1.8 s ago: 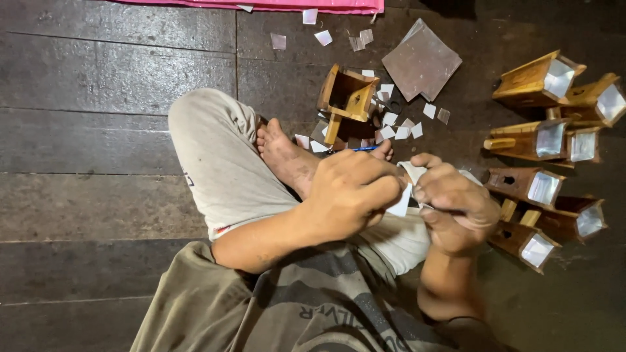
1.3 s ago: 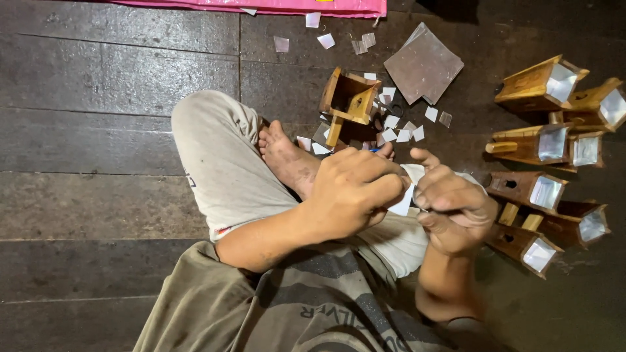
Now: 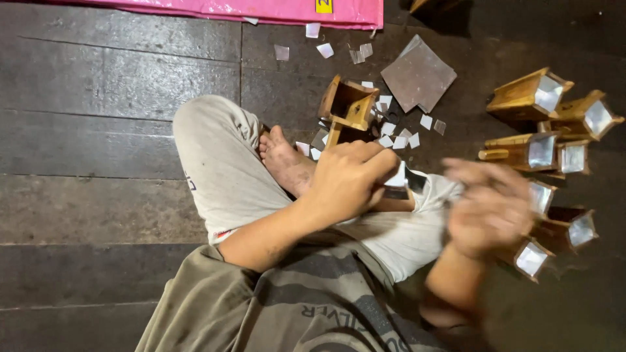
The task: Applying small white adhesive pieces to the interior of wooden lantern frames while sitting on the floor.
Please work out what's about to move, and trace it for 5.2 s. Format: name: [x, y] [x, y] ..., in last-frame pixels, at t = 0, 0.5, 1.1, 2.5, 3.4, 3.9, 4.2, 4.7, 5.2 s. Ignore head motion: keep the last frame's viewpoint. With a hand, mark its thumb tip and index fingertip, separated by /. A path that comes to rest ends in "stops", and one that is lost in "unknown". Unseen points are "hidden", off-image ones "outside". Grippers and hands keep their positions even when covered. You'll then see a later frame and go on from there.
folded shiny metal sheet: [403, 181] [406, 194] [406, 200] [413, 210] [408, 204] [401, 198] [391, 198] [409, 206] [406, 186]
left hand: [372, 178]/[378, 172] [410, 208]/[410, 183] [397, 199]/[410, 163] [410, 210]/[422, 167] [406, 217]/[417, 186] [396, 200]/[405, 155] [384, 199]/[381, 156] [396, 211]/[405, 207] [381, 187]/[392, 174]
right hand: [511, 222]/[502, 189] [413, 187]/[419, 193] [417, 204]/[415, 201] [427, 204]/[427, 207] [428, 206]/[422, 204] [418, 186]/[416, 194] [414, 196]/[420, 200] [419, 209]/[415, 209] [419, 187]/[440, 184]

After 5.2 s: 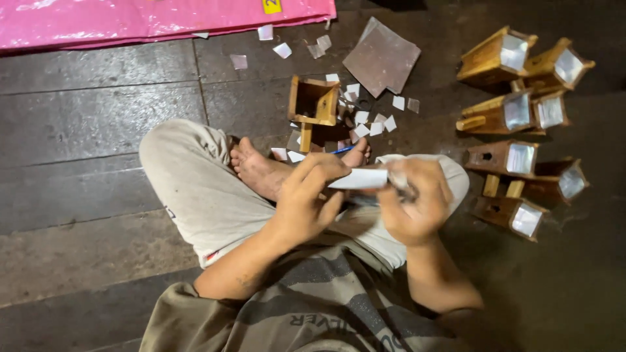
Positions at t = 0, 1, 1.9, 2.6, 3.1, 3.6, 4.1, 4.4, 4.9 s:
folded shiny metal sheet: [368, 180] [361, 190] [367, 194] [359, 191] [358, 191] [347, 181] [357, 192] [355, 196] [357, 203]
left hand: [345, 185]/[351, 171] [349, 176]/[348, 182] [354, 193]/[350, 193] [347, 189]/[346, 188] [344, 187]/[343, 189] [332, 179]/[329, 184] [349, 198]/[348, 186] [349, 213]/[348, 198] [337, 206]/[347, 200]
right hand: [381, 178]/[399, 172] [360, 196]/[374, 177] [376, 197]/[377, 186] [371, 202]/[380, 173] [374, 199]/[383, 182] [397, 183]/[401, 172] [369, 186]/[369, 189] [367, 204]/[370, 201] [376, 200]/[377, 202]

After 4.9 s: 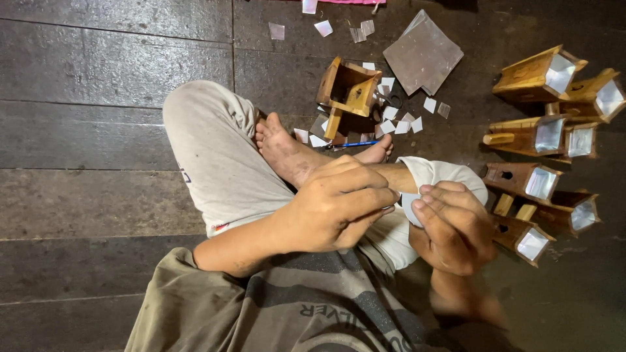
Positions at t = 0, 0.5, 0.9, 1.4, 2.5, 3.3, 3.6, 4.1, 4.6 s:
folded shiny metal sheet: [401, 204] [401, 207] [395, 209] [391, 207] [389, 195] [382, 167] [385, 161] [384, 160] [380, 154]
left hand: [384, 204]/[394, 199] [387, 213]/[395, 203] [386, 222]/[393, 213] [398, 222]/[394, 220] [390, 187]/[381, 195] [362, 129]/[353, 148] [364, 146]/[362, 140] [364, 162]/[370, 134] [358, 146]/[366, 128]
right hand: [419, 204]/[418, 206] [417, 200]/[416, 207] [407, 206]/[403, 207] [406, 200]/[403, 203] [407, 178]/[403, 191] [408, 173]/[409, 167] [411, 164]/[410, 160] [403, 164]/[409, 144] [399, 162]/[407, 142]

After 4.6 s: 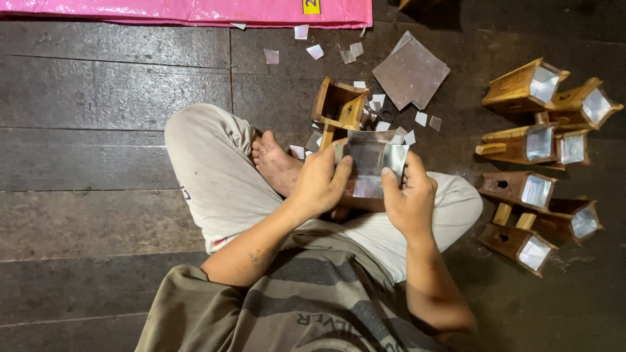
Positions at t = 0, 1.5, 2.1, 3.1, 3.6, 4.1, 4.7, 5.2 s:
folded shiny metal sheet: [370, 164] [362, 160] [360, 162] [354, 159] [363, 149] [354, 106] [349, 108] [348, 106]
left hand: [348, 157]/[355, 140] [345, 156]/[351, 138] [334, 150]/[335, 156] [341, 152]/[348, 133] [337, 140]/[334, 113] [321, 100]/[320, 84] [340, 129]/[351, 76] [338, 126]/[351, 84]
right hand: [388, 171]/[395, 151] [385, 160]/[390, 150] [374, 165]/[380, 169] [372, 168]/[380, 160] [381, 156]/[386, 148] [370, 118]/[375, 111] [361, 114]/[364, 109] [359, 111]/[365, 96]

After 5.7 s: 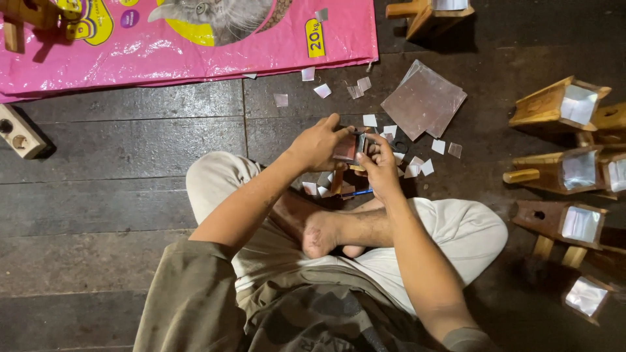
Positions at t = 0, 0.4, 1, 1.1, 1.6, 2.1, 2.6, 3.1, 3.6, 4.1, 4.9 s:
folded shiny metal sheet: [348, 147] [348, 147] [348, 147] [347, 147] [349, 148] [359, 156] [364, 158] [362, 159] [363, 164] stops
wooden lantern frame with peg: [348, 154] [348, 155] [347, 155] [347, 155] [348, 154] [357, 160] [361, 161] [360, 162] [361, 166] stops
left hand: [344, 168]/[349, 131] [344, 169]/[348, 129] [343, 169]/[348, 128] [344, 169]/[348, 127] [342, 172]/[353, 132] [345, 155]/[350, 138] [366, 134]/[359, 133] [366, 135]/[363, 129] [359, 142]/[358, 130] [365, 144]/[371, 133] [363, 147]/[366, 132]
right hand: [358, 153]/[369, 133] [358, 152]/[366, 134] [355, 156]/[366, 142] [356, 155]/[367, 140] [357, 156]/[377, 124] [372, 156]/[379, 159] [373, 156]/[381, 149] [376, 153]/[384, 148] [375, 146]/[381, 143] [373, 149]/[375, 144] [370, 150]/[377, 149]

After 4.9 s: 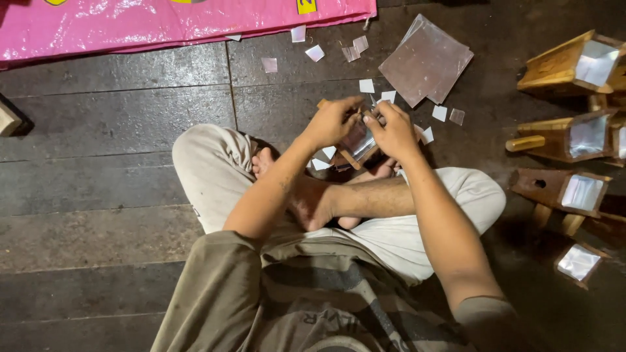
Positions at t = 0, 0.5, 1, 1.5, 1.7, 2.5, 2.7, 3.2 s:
left hand: [357, 118]/[360, 101] [344, 140]/[326, 128] [347, 146]/[326, 128] [346, 148]/[326, 129] [349, 145]/[328, 124] [364, 159]/[337, 123] [358, 160]/[339, 123] [352, 158]/[337, 123]
right hand: [365, 120]/[372, 119] [366, 130]/[372, 117] [372, 134]/[376, 120] [370, 137]/[375, 124] [369, 140]/[374, 126] [368, 137]/[372, 124] [359, 142]/[370, 115] [352, 128]/[358, 123]

